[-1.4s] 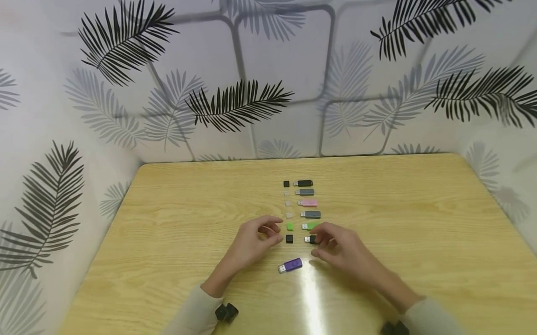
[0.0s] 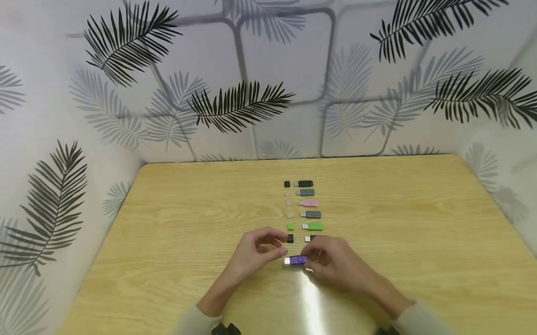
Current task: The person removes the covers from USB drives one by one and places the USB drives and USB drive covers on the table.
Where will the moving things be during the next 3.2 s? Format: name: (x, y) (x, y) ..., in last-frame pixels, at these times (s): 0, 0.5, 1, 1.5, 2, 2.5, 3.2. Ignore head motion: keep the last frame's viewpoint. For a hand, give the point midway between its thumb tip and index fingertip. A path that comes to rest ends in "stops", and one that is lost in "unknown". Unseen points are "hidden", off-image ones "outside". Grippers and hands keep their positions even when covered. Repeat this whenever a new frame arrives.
purple USB drive: (297, 260) (305, 243) (308, 240) (307, 241) (319, 242) (317, 244) (317, 253)
clear USB cover: (287, 261) (295, 242) (297, 239) (295, 240) (275, 241) (284, 246) (289, 253)
left hand: (287, 238) (298, 236) (299, 234) (298, 236) (279, 235) (286, 240) (290, 245)
right hand: (302, 254) (311, 239) (313, 237) (310, 238) (320, 239) (319, 240) (319, 247)

